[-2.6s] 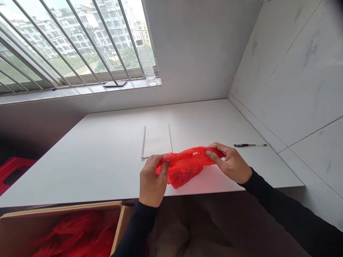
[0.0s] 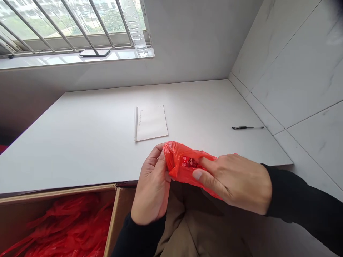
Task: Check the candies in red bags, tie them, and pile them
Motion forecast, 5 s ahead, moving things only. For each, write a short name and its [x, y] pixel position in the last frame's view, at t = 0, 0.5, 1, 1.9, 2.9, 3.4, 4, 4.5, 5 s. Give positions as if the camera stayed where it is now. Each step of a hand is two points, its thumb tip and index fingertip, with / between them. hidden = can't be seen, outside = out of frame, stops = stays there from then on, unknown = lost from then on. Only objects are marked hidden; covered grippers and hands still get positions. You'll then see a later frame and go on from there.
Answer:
red plastic bag of candies: [188, 166] [202, 168] [202, 163] [199, 161] [197, 161] [197, 160] [198, 159] [192, 160] [185, 166]
red candy packet with round white label: hidden hidden hidden [195, 150] hidden hidden hidden [194, 150] [194, 158]
left hand: [173, 146]/[175, 146] [180, 162]/[180, 160] [181, 151]/[177, 148] [166, 151]/[168, 145] [175, 166]/[175, 174] unknown

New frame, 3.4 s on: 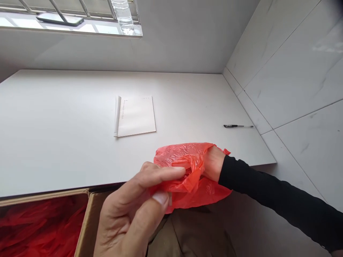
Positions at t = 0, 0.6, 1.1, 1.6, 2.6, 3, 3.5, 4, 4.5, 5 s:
red plastic bag of candies: [187, 173] [188, 172] [181, 173] [170, 183] [167, 183] [167, 182] [163, 182] [165, 177] [175, 180] [178, 177]
red candy packet with round white label: hidden hidden [183, 153] [183, 163] [177, 162] [177, 163] [205, 153] [208, 154] [205, 166] [205, 164]
small red candy with gold square label: hidden [193, 169] [190, 172] hidden hidden hidden [174, 184] [176, 179] hidden hidden

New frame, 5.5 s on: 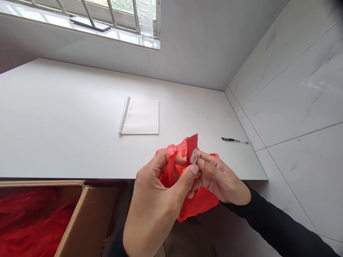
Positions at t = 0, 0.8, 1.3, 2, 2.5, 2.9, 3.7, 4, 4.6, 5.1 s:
red plastic bag of candies: [189, 182] [194, 180] [196, 179] [195, 179] [194, 179] [195, 178] [193, 177] [194, 175] [196, 178] [195, 174]
red candy packet with round white label: [193, 153] [195, 157] [197, 157] [196, 156] [196, 155] [194, 157] [204, 161] [207, 167] [194, 177] [193, 150]
left hand: [198, 164]/[191, 170] [177, 159]/[172, 174] [180, 161]/[177, 175] [179, 160]/[176, 175] [179, 160]/[176, 174] [186, 149]/[181, 159] [174, 162]/[180, 173] [207, 168]/[195, 153] [191, 161]/[190, 176] [191, 164]/[186, 144]
right hand: [198, 159]/[190, 168] [204, 146]/[205, 173] [206, 145]/[204, 170] [203, 145]/[204, 171] [201, 146]/[205, 170] [204, 147]/[199, 170] [208, 144]/[199, 155] [205, 145]/[194, 146] [201, 162]/[197, 168] [208, 151]/[209, 157]

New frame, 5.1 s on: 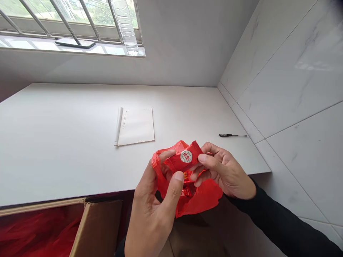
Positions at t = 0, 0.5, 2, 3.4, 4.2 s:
red candy packet with round white label: [184, 157] [182, 161] [182, 166] [180, 169] [180, 171]
left hand: [183, 172]/[177, 152] [181, 172]/[175, 154] [176, 171]/[177, 164] [181, 173]/[179, 166] [176, 176]/[175, 165]
right hand: [199, 156]/[202, 161] [195, 166]/[191, 150] [198, 173]/[188, 173] [189, 170]/[189, 176] [188, 170]/[189, 176]

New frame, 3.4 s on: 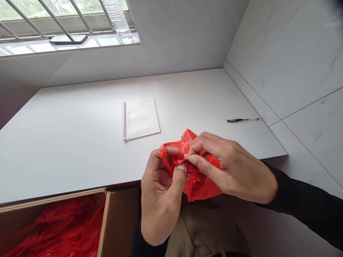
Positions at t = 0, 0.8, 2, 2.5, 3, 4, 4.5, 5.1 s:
left hand: [186, 162]/[183, 156] [181, 165]/[180, 155] [186, 169]/[179, 158] [187, 169]/[180, 156] [186, 168]/[179, 157] [185, 170]/[179, 157] stops
right hand: [195, 158]/[195, 164] [193, 159]/[195, 165] [195, 158]/[197, 158] [196, 158]/[198, 156] stops

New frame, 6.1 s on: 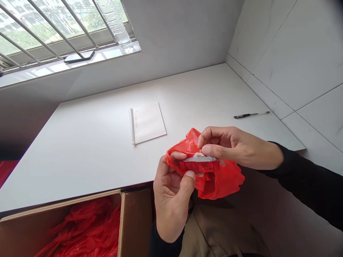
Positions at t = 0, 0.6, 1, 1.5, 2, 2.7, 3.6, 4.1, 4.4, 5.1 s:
red plastic bag of candies: [206, 167] [207, 167] [206, 166] [206, 166] [199, 166] [196, 169] [200, 171] [200, 170] [199, 172] [193, 171]
red candy packet with round white label: [200, 162] [202, 162] [192, 158] [197, 157] hidden hidden hidden hidden hidden hidden
small red candy with gold square label: hidden hidden hidden hidden [203, 165] [195, 156] [195, 166] [192, 161] [192, 165] [195, 154]
left hand: [194, 169]/[187, 158] [198, 170]/[189, 157] [197, 163]/[190, 153] [196, 163]/[191, 150] [178, 164]/[170, 140] [173, 167]/[160, 141] [187, 160]/[167, 136] [183, 159]/[170, 138] [180, 156]/[172, 139] [165, 158]/[163, 142]
right hand: [201, 155]/[202, 154] [203, 158]/[204, 152] [198, 166]/[198, 157] [197, 165]/[192, 160] [198, 152]/[191, 147] [196, 156]/[195, 155] [199, 160]/[193, 160] [200, 155]/[202, 160] [196, 158]/[202, 172] [200, 153]/[205, 163]

